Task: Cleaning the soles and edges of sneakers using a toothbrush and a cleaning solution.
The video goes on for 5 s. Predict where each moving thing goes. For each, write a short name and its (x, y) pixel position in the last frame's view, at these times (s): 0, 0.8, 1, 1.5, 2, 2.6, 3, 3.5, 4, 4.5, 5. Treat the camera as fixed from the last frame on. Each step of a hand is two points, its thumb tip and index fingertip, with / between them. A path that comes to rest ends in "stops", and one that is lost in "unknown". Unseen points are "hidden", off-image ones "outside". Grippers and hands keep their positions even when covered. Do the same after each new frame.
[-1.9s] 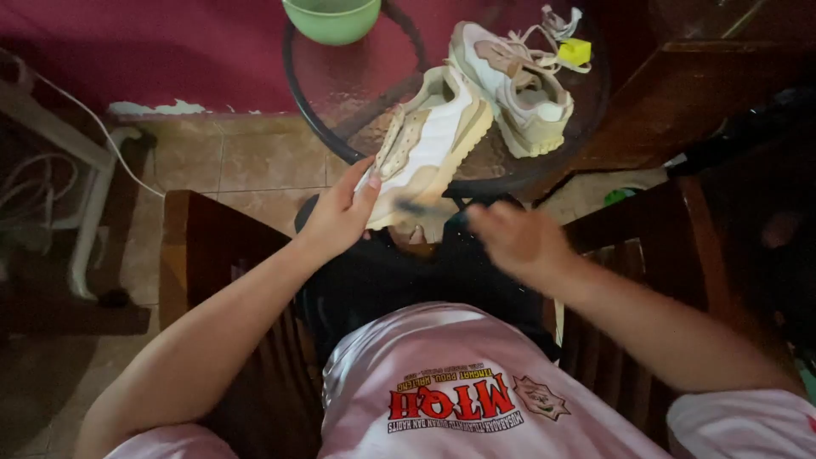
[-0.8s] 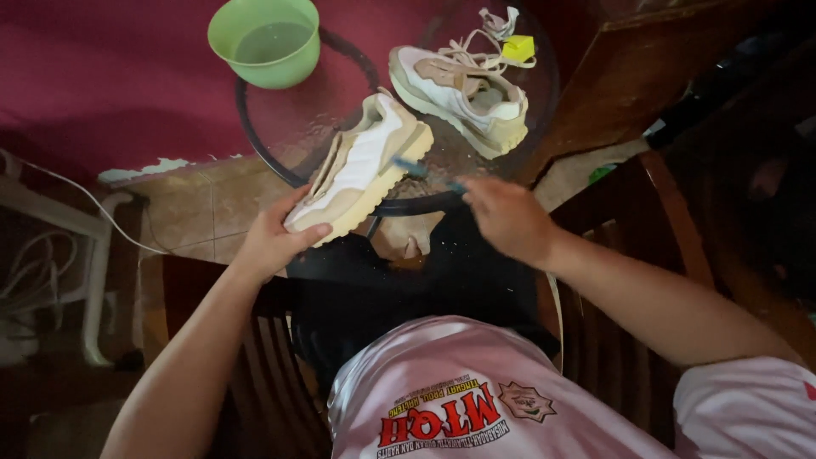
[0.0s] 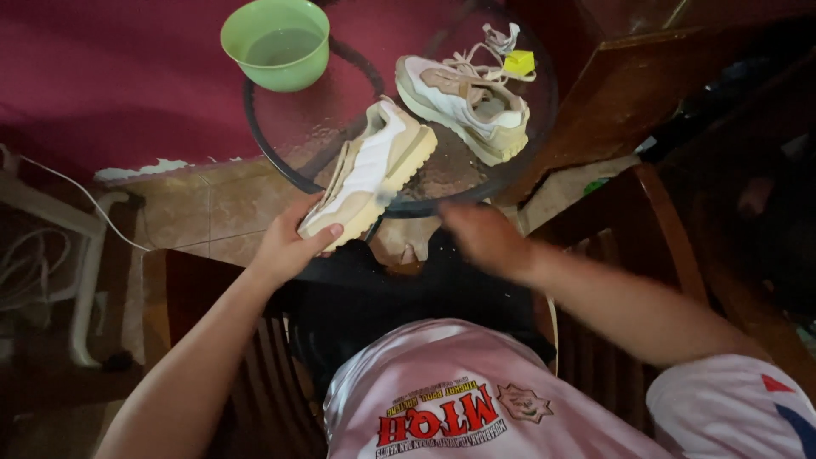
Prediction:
unlaced white and beige sneaker: (371, 171) (380, 177) (377, 175) (383, 177) (383, 176) (388, 185) (394, 189) (387, 188) (385, 187) (390, 182) (392, 178)
blue toothbrush: (414, 204) (441, 165) (449, 153) (443, 179) (434, 186) (435, 188) (400, 246) (437, 187) (423, 218) (400, 242) (452, 170)
left hand: (339, 228)/(325, 200) (347, 233)/(332, 203) (347, 232)/(335, 202) (345, 237)/(332, 201) (342, 228)/(332, 200) (367, 255)/(338, 195) (384, 257)/(344, 197) (378, 253)/(336, 195) (379, 254)/(335, 194) (376, 254)/(338, 193) (377, 241)/(336, 187)
right hand: (452, 224)/(452, 229) (466, 188)/(449, 184) (488, 192)/(462, 161) (479, 203)/(459, 183) (470, 217)/(446, 192) (479, 201)/(462, 176) (454, 265)/(411, 243) (474, 208)/(449, 195) (447, 232)/(433, 229) (452, 255)/(418, 247) (476, 193)/(463, 188)

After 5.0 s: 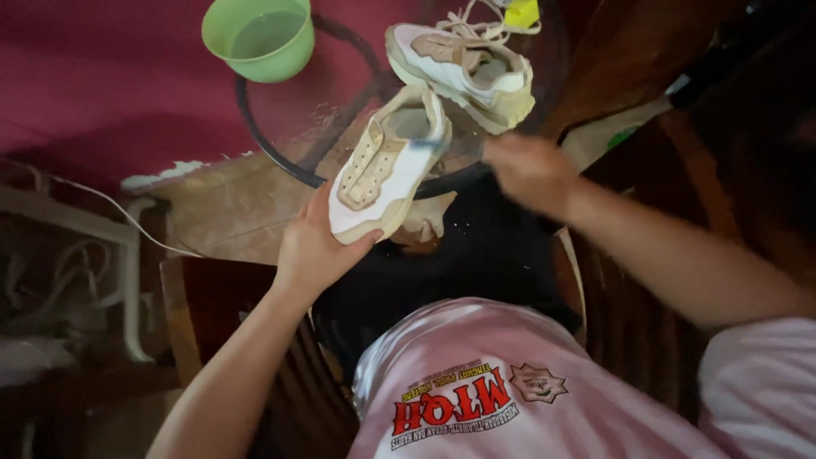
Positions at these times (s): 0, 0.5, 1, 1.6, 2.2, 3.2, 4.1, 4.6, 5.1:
unlaced white and beige sneaker: (389, 163) (386, 162) (377, 159) (376, 157) (372, 170) (373, 166) (370, 165) (357, 161) (352, 148)
blue toothbrush: (453, 148) (457, 138) (461, 129) (402, 213) (367, 148) (397, 177) (422, 152) (455, 88) (429, 162)
left hand: (380, 230)/(333, 179) (373, 233)/(332, 177) (370, 227)/(325, 175) (364, 243)/(324, 182) (369, 239)/(329, 188) (370, 233)/(331, 187) (373, 243)/(323, 179) (336, 237)/(305, 169) (328, 215)/(308, 168)
right hand: (480, 169)/(467, 165) (473, 183)/(464, 168) (494, 149)/(498, 150) (448, 217)/(428, 208) (419, 156)/(391, 149) (453, 171)/(417, 169) (478, 151)/(448, 142) (499, 118)/(482, 93) (482, 161)/(449, 148)

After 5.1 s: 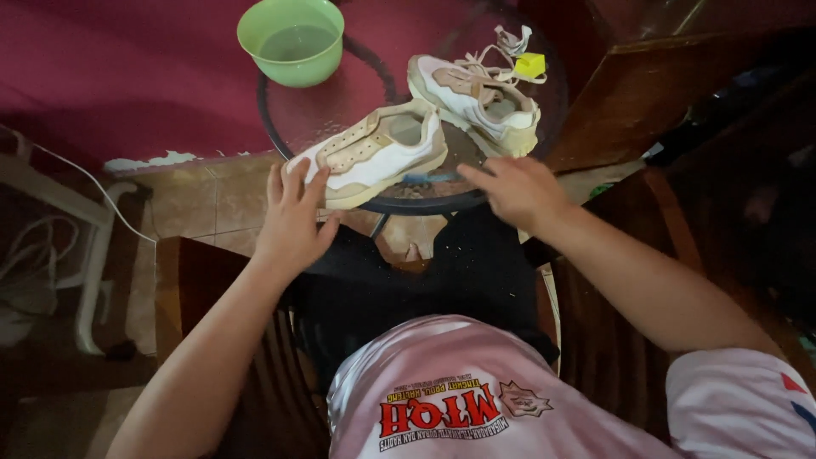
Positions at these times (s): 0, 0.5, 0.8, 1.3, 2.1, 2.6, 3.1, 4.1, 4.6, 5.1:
unlaced white and beige sneaker: (372, 156) (373, 154) (373, 154) (376, 155) (390, 167) (389, 175) (387, 172) (406, 180) (403, 186) (395, 177)
blue toothbrush: (440, 179) (415, 176) (452, 171) (497, 148) (459, 177) (482, 138) (468, 179) (459, 210) (464, 181) (468, 174)
left hand: (340, 215)/(328, 168) (334, 225)/(327, 170) (337, 225)/(329, 167) (350, 224)/(329, 166) (425, 199)/(418, 185) (414, 218)/(411, 201) (412, 195)/(400, 189) (394, 168)/(375, 187) (408, 181)/(388, 193) (429, 229)/(390, 208)
right hand: (490, 184)/(460, 169) (447, 172)/(435, 166) (491, 183)/(473, 168) (536, 160)/(520, 150) (495, 194)/(481, 179) (518, 172)/(502, 159) (512, 195)/(485, 169) (497, 208)/(472, 198) (483, 203)/(474, 180) (494, 194)/(479, 173)

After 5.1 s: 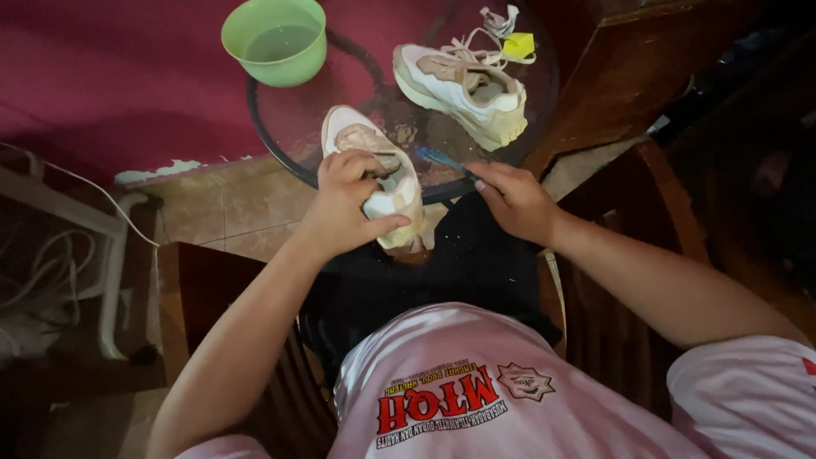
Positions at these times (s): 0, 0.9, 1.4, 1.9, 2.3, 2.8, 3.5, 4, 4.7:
blue toothbrush: (449, 162) (437, 166) (420, 192) (416, 202) (413, 211) (427, 190) (390, 235) (418, 184) (443, 148)
left hand: (411, 219)/(372, 201) (397, 217)/(362, 192) (393, 223)/(365, 193) (396, 221)/(369, 179) (384, 218)/(357, 183) (361, 216)/(338, 195) (348, 199)/(342, 188) (337, 198)/(337, 189) (341, 197)/(337, 184)
right hand: (476, 180)/(460, 161) (463, 181)/(447, 162) (454, 202)/(437, 193) (453, 213)/(437, 202) (452, 217)/(430, 206) (458, 196)/(448, 201) (442, 242)/(404, 228) (459, 204)/(439, 196) (484, 172)/(458, 149)

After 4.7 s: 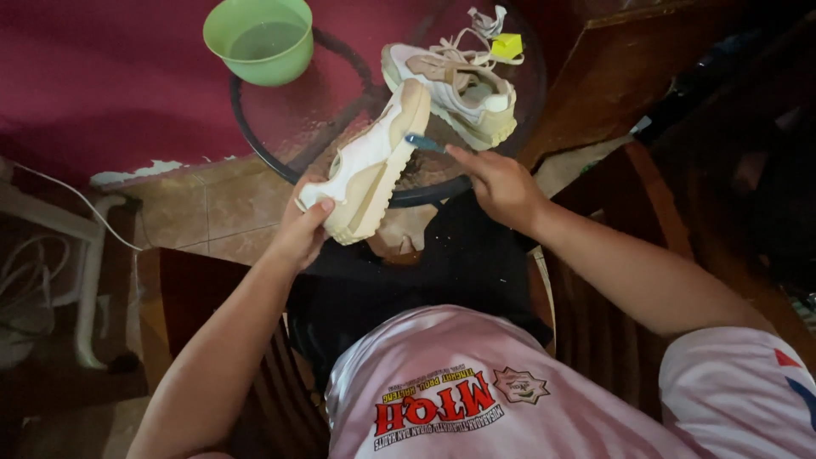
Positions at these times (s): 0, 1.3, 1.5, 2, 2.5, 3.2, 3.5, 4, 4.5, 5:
unlaced white and beige sneaker: (372, 163) (388, 168) (382, 163) (380, 163) (375, 163) (379, 164) (387, 171) stops
blue toothbrush: (436, 148) (452, 147) (423, 181) (440, 154) (414, 185) (435, 148) (450, 130) (414, 178) (434, 160) (441, 149)
left hand: (332, 199)/(328, 185) (364, 236)/(338, 199) (373, 235)/(335, 196) (368, 213)/(336, 182) (359, 196)/(322, 168) (352, 195)/(320, 178) (360, 203)/(331, 184) (368, 209)/(336, 183) (376, 222)/(342, 191) (373, 221)/(340, 195)
right hand: (477, 173)/(451, 150) (478, 169)/(464, 142) (457, 201)/(438, 179) (466, 180)/(449, 154) (458, 200)/(433, 184) (470, 177)/(449, 153) (474, 160)/(458, 136) (458, 200)/(433, 180) (466, 182)/(449, 161) (469, 174)/(453, 152)

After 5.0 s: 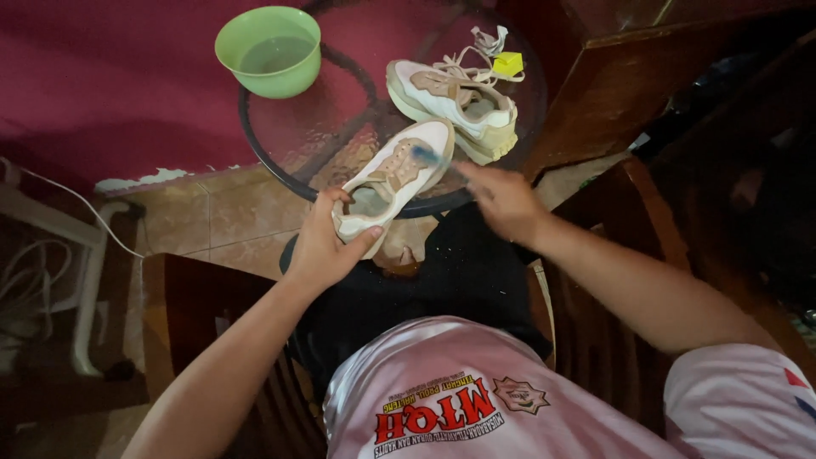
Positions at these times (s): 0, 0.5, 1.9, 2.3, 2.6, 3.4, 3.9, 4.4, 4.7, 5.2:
unlaced white and beige sneaker: (395, 182) (388, 178) (371, 184) (373, 186) (378, 190) (378, 191) (382, 188) (394, 191) (401, 196) (403, 196)
blue toothbrush: (442, 162) (430, 184) (465, 148) (449, 171) (460, 162) (453, 160) (468, 143) (437, 165) (470, 138) (457, 150)
left hand: (376, 231)/(344, 204) (353, 203)/(332, 185) (337, 210)/(313, 186) (337, 215)/(315, 185) (342, 225)/(323, 187) (359, 223)/(324, 174) (356, 227)/(329, 172) (366, 243)/(344, 182) (368, 249)/(351, 193) (367, 250)/(356, 199)
right hand: (470, 186)/(455, 165) (457, 205)/(440, 192) (483, 175)/(483, 177) (483, 193)/(484, 189) (482, 186)/(485, 183) (475, 177)/(467, 170) (487, 167)/(485, 155) (475, 192)/(454, 171) (502, 165)/(481, 147) (493, 185)/(467, 158)

